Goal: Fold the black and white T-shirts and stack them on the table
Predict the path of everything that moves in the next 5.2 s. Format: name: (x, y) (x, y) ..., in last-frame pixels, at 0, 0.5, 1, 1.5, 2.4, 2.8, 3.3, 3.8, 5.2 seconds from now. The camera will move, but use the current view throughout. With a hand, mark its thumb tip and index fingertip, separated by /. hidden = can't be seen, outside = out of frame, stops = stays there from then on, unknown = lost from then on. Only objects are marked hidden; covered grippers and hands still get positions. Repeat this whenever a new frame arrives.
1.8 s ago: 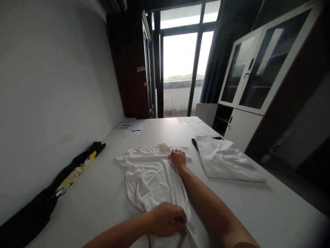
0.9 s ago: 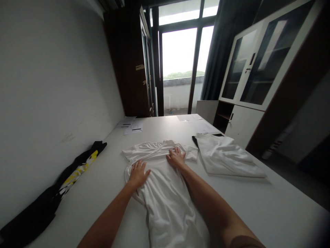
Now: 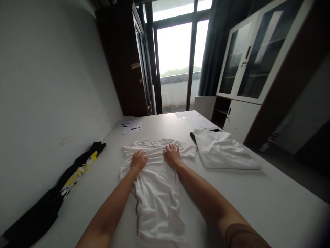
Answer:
white T-shirt: (156, 179) (157, 174) (157, 170) (155, 166) (153, 161) (151, 162) (151, 159) (152, 158) (148, 165)
left hand: (147, 156)/(146, 152) (149, 149)/(146, 146) (146, 146)/(143, 141) (145, 142)/(142, 138) (135, 167)/(139, 164) (133, 177)/(137, 174) (144, 181)/(142, 180) (150, 187)/(153, 173) (119, 196)/(119, 201)
right hand: (165, 152)/(166, 148) (163, 148)/(164, 144) (160, 143)/(161, 138) (160, 140)/(161, 136) (173, 161)/(170, 160) (175, 193)/(167, 178) (173, 186)/(167, 186) unknown

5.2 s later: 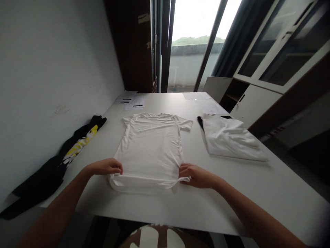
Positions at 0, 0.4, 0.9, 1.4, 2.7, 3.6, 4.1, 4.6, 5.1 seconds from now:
white T-shirt: (153, 146) (153, 147) (153, 147) (153, 147) (154, 154) stops
left hand: (122, 172)/(121, 176) (124, 178)/(119, 184) (145, 188)/(143, 190) (142, 193)/(139, 195) (128, 126)/(125, 126) (131, 118)/(127, 115) (128, 120)/(127, 116) (121, 121)/(121, 119) (154, 124)/(152, 118)
right hand: (181, 182)/(178, 185) (186, 189)/(186, 191) (188, 182)/(187, 181) (192, 190)/(192, 191) (187, 125)/(189, 125) (187, 122)/(186, 117) (186, 121)/(186, 118) (187, 122)/(188, 118) (189, 121)/(190, 118)

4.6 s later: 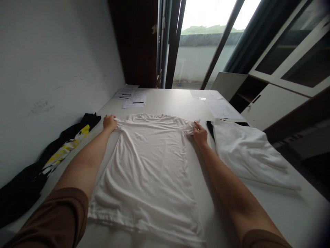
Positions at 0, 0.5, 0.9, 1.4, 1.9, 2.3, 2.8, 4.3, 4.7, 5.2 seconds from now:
white T-shirt: (150, 162) (152, 162) (154, 158) (151, 158) (148, 155) (146, 153) (140, 152) stops
left hand: (116, 122)/(116, 118) (154, 127)/(152, 120) (162, 125)/(159, 118) (179, 150)/(181, 145) (192, 220)/(191, 217) (178, 204)/(169, 208) (145, 203)/(152, 196) (154, 232)/(162, 204) outside/(156, 225) (102, 184)/(101, 171)
right hand: (194, 128)/(195, 122) (197, 127)/(198, 123) (196, 125)/(198, 121) (194, 125)/(196, 121) (193, 125)/(194, 119) (184, 111)/(185, 108) (157, 110)/(158, 106) (150, 125)/(154, 120) (149, 126)/(151, 121) (146, 125)/(147, 119)

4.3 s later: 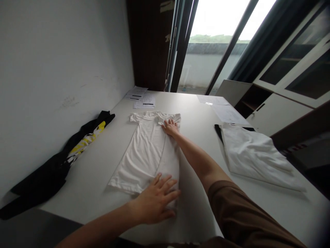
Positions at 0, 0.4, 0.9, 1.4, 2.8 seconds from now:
left hand: (176, 217)/(182, 194) (168, 229)/(178, 210) (122, 174)/(121, 163) (117, 178)/(117, 174) (113, 176)/(112, 179)
right hand: (162, 125)/(165, 120) (161, 126)/(163, 121) (158, 125)/(159, 119) (154, 125)/(155, 120) (130, 118)/(131, 118)

